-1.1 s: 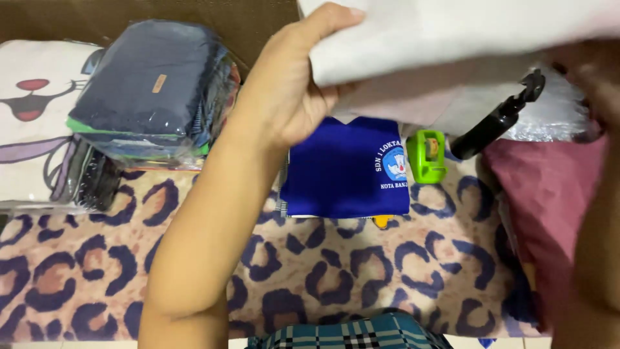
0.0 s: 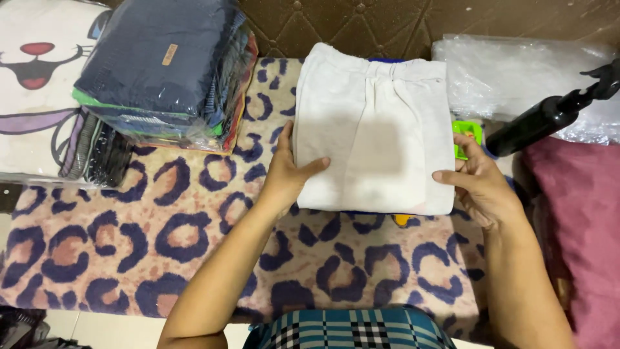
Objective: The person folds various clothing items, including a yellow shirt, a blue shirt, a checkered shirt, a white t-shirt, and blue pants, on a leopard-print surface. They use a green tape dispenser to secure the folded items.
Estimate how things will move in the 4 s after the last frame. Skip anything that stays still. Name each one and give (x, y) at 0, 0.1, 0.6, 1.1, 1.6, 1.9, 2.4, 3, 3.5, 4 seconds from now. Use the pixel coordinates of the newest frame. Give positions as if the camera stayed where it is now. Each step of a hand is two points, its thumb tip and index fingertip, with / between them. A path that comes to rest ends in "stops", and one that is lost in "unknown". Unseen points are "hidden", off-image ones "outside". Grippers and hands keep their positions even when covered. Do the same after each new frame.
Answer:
black spray bottle: (544, 118) (544, 118) (544, 118) (544, 118) (544, 118) (544, 118) (544, 118) (471, 177) (546, 125) (548, 114)
left hand: (326, 163)/(292, 122) (323, 160)/(286, 120) (327, 65)/(298, 39) (380, 76)/(362, 37) (377, 97)/(361, 56) (414, 167)/(386, 116) (323, 104)/(312, 78) (245, 103)/(274, 87) (243, 106)/(270, 93) (245, 104)/(272, 92)
right hand: (439, 179)/(444, 134) (441, 177)/(448, 130) (408, 97)/(411, 77) (383, 92)/(387, 61) (380, 96)/(383, 68) (413, 85)/(417, 54) (569, 104)/outside (454, 187)/(445, 163) (557, 85)/(582, 75) outside

